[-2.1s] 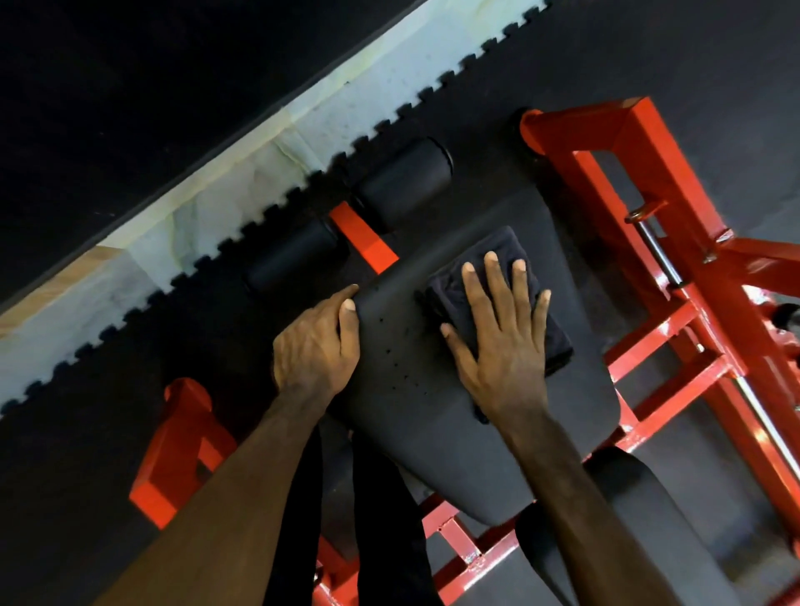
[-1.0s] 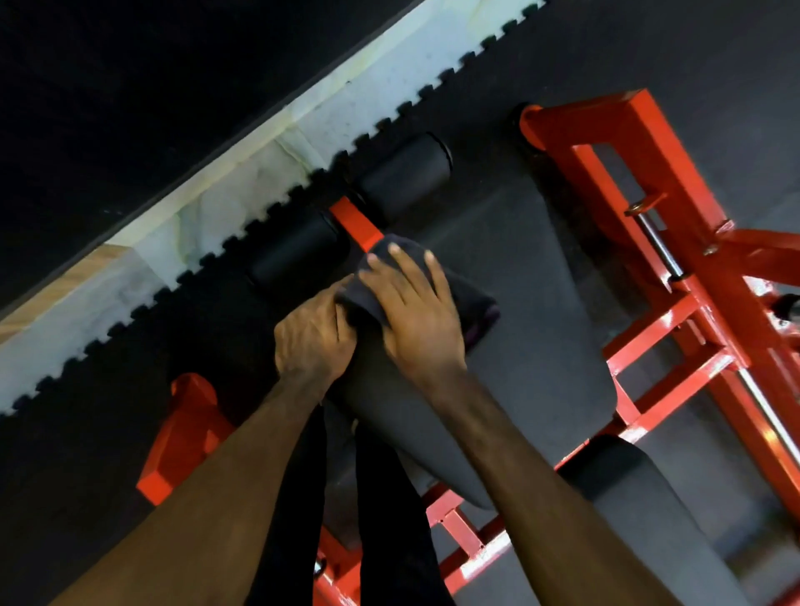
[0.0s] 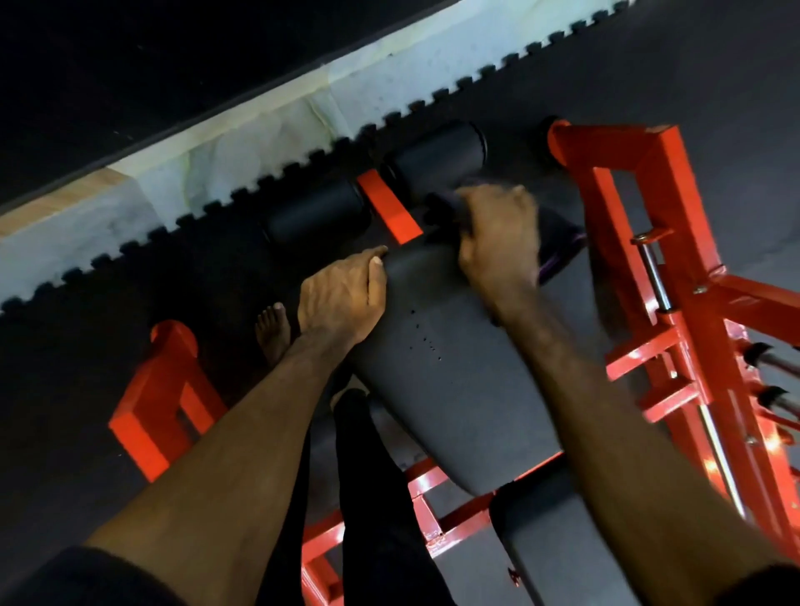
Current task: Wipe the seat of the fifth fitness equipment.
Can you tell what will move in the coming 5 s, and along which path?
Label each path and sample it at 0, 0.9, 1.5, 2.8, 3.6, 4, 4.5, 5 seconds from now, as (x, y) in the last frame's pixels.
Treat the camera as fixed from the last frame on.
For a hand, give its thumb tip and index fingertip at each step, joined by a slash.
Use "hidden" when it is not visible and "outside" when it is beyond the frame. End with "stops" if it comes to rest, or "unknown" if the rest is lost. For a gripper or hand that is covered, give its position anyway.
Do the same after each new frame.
dark gray and purple cloth: (506, 237) (546, 216) (530, 414) (490, 484) (438, 398) (403, 338) (377, 323) (371, 365)
left hand: (373, 260)/(378, 253) (440, 234)/(436, 228) (554, 263)/(578, 235) (578, 326)/(601, 317) stops
right hand: (476, 233)/(471, 203) (530, 206)/(529, 177) (511, 409)/(542, 378) (477, 467)/(528, 487) (435, 373)/(488, 392) (414, 316)/(453, 344) (382, 314)/(426, 349) (369, 343)/(416, 379)

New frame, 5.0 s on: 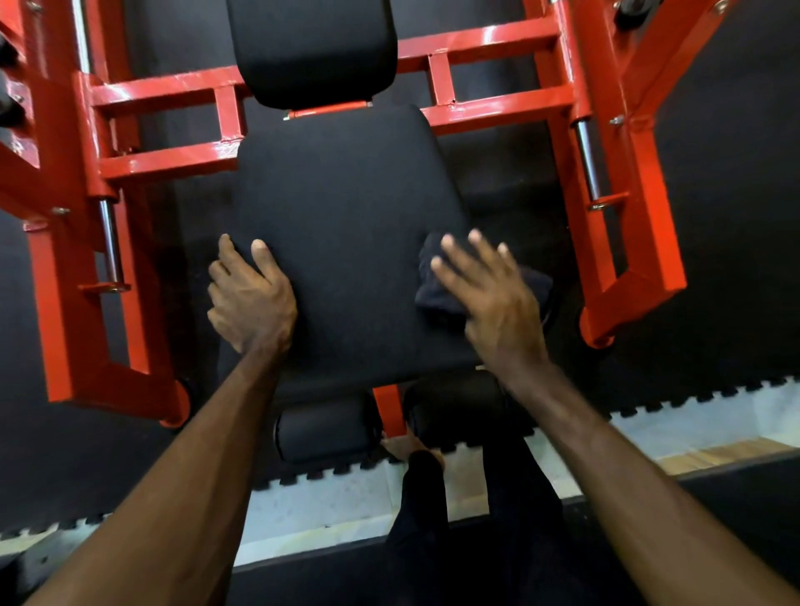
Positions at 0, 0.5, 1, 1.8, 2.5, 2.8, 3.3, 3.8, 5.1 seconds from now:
dark gray and purple cloth: (482, 285) (473, 220) (455, 167) (362, 115) (237, 211) (238, 245) (239, 367) (384, 350) (460, 333)
left hand: (257, 246)/(222, 241) (258, 247)/(224, 243) (259, 245)/(225, 245) (259, 248)/(224, 248) (250, 272)/(233, 284) (214, 378)/(213, 365) (194, 453)/(219, 417) (260, 385)/(220, 395) (346, 291)/(324, 255)
right hand: (476, 305)/(443, 256) (465, 212)/(476, 198) (442, 153)/(452, 154) (320, 118)/(316, 104) (214, 252)/(219, 230) (206, 295)/(211, 270) (272, 413)/(260, 419) (383, 411)/(372, 403) (461, 361)/(421, 348)

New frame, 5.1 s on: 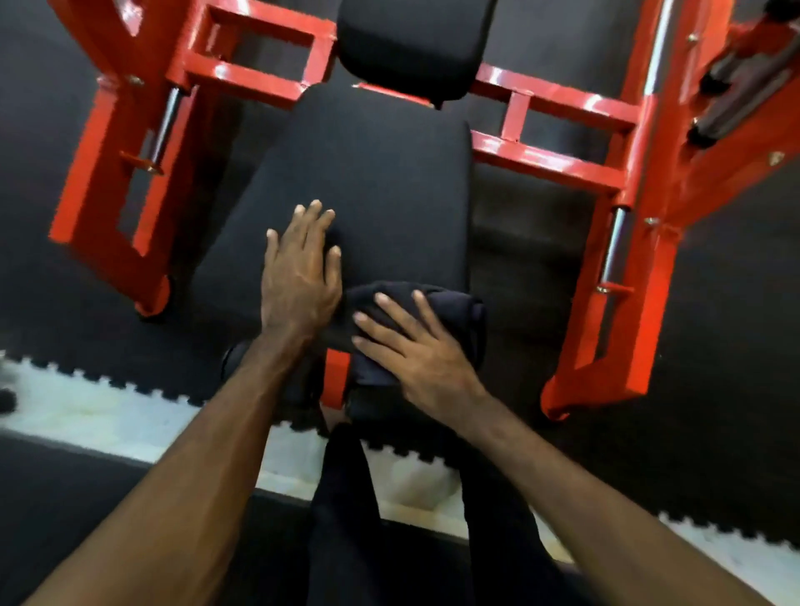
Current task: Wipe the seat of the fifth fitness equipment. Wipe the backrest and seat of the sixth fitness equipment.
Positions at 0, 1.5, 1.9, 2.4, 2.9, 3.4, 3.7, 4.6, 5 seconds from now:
dark gray and purple cloth: (415, 330) (401, 390) (455, 394) (473, 202) (464, 167) (393, 323) (486, 230) hidden hidden
left hand: (334, 249)/(330, 211) (407, 255)/(434, 232) (408, 256)/(435, 231) (418, 205)/(429, 172) (420, 193)/(428, 151) (332, 303)/(372, 251) (505, 129)/(494, 134) unknown
right hand: (405, 354)/(376, 327) (408, 376)/(430, 382) (473, 390)/(480, 383) (475, 228)/(484, 202) (466, 185)/(484, 149) (350, 344)/(349, 290) (490, 211)/(538, 159) unknown

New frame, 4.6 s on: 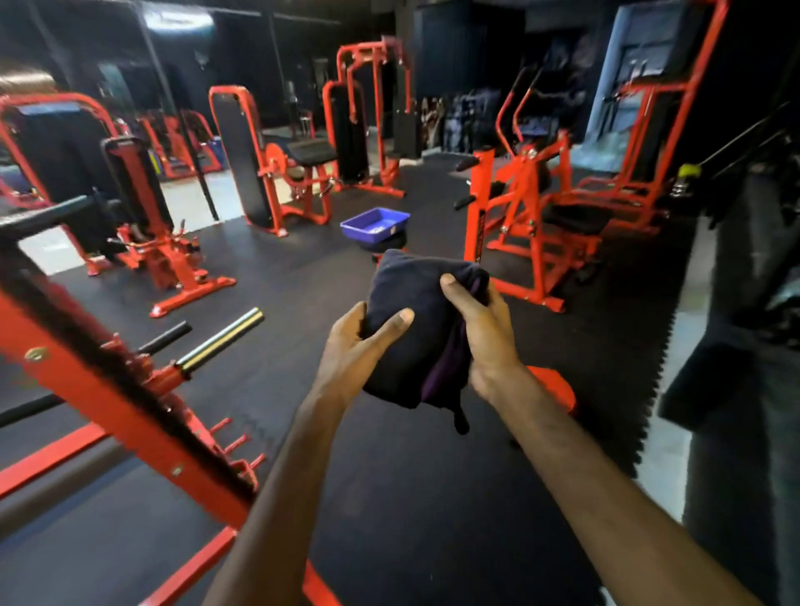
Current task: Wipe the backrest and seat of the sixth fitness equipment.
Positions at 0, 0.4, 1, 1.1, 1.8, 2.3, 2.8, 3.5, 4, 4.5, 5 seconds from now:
dark gray and purple cloth: (422, 331) (438, 220) (366, 152) (346, 147) (256, 132) (216, 118) (183, 115) (147, 131) (122, 137) (116, 141) (112, 142)
left hand: (409, 306)/(398, 303) (433, 187)/(424, 191) (345, 142)/(336, 147) (325, 134)/(322, 136) (233, 111)/(234, 116) (200, 100)/(201, 104) (175, 102)/(176, 105) (136, 121)/(136, 122) (115, 128)/(106, 130) stops
right hand: (441, 277)/(446, 271) (457, 173)/(460, 166) (376, 124)/(375, 126) (360, 126)/(358, 126) (265, 120)/(264, 119) (225, 109)/(227, 112) (186, 109)/(190, 111) (147, 130)/(143, 133) (127, 133)/(114, 138) (119, 137)/(104, 139) (117, 141)/(102, 140)

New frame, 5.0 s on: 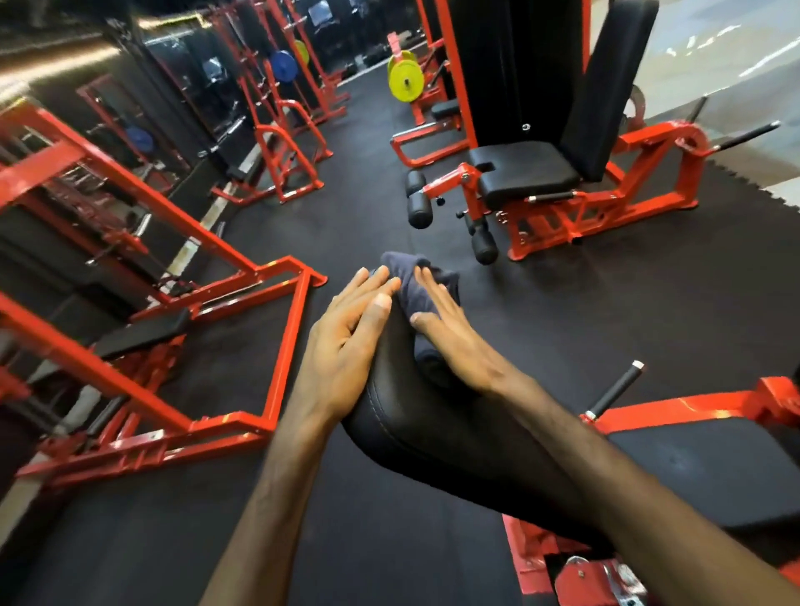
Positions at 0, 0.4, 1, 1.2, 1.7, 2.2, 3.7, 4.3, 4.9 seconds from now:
dark gray and purple cloth: (422, 306) (446, 335) (436, 317) (475, 413) (488, 429) (512, 460) (502, 389) (483, 359) (488, 357)
left hand: (380, 304)/(395, 281) (373, 329)/(365, 302) (372, 337)/(365, 308) (368, 338)/(368, 309) (385, 379)/(379, 354) (433, 428)/(371, 435) (467, 449)/(421, 470) (468, 448)/(422, 469) (479, 460)/(435, 476)
right hand: (415, 324)/(422, 270) (421, 358)/(422, 297) (417, 344)/(413, 285) (478, 456)/(456, 388) (484, 467)/(473, 400) (511, 474)/(490, 434) (501, 410)/(486, 371) (485, 374)/(462, 330) (492, 381)/(471, 340)

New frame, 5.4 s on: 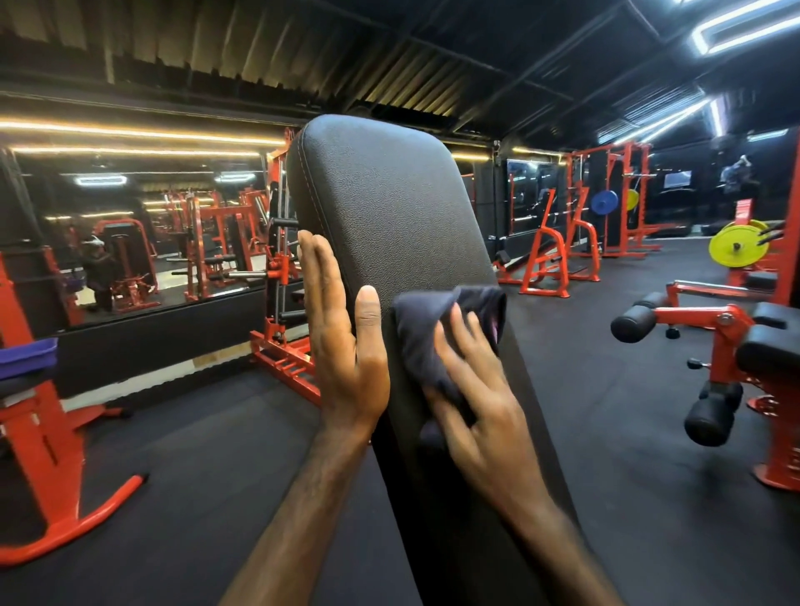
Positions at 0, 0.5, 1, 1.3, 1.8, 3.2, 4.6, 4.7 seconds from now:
dark gray and purple cloth: (448, 350) (449, 431) (471, 465) (478, 403) (513, 415) (541, 446) (511, 588) (494, 524)
left hand: (363, 289)/(319, 244) (357, 291)/(318, 246) (382, 343)/(332, 299) (383, 349)/(334, 305) (385, 354)/(338, 312) (394, 384)/(348, 344) (407, 434)/(360, 391) (406, 433)/(359, 391)
right hand: (432, 412)/(437, 346) (433, 481)/(431, 409) (454, 497)/(455, 420) (460, 443)/(471, 375) (491, 456)/(505, 387) (520, 491)/(533, 431) outside/(498, 544) (486, 567)/(487, 489)

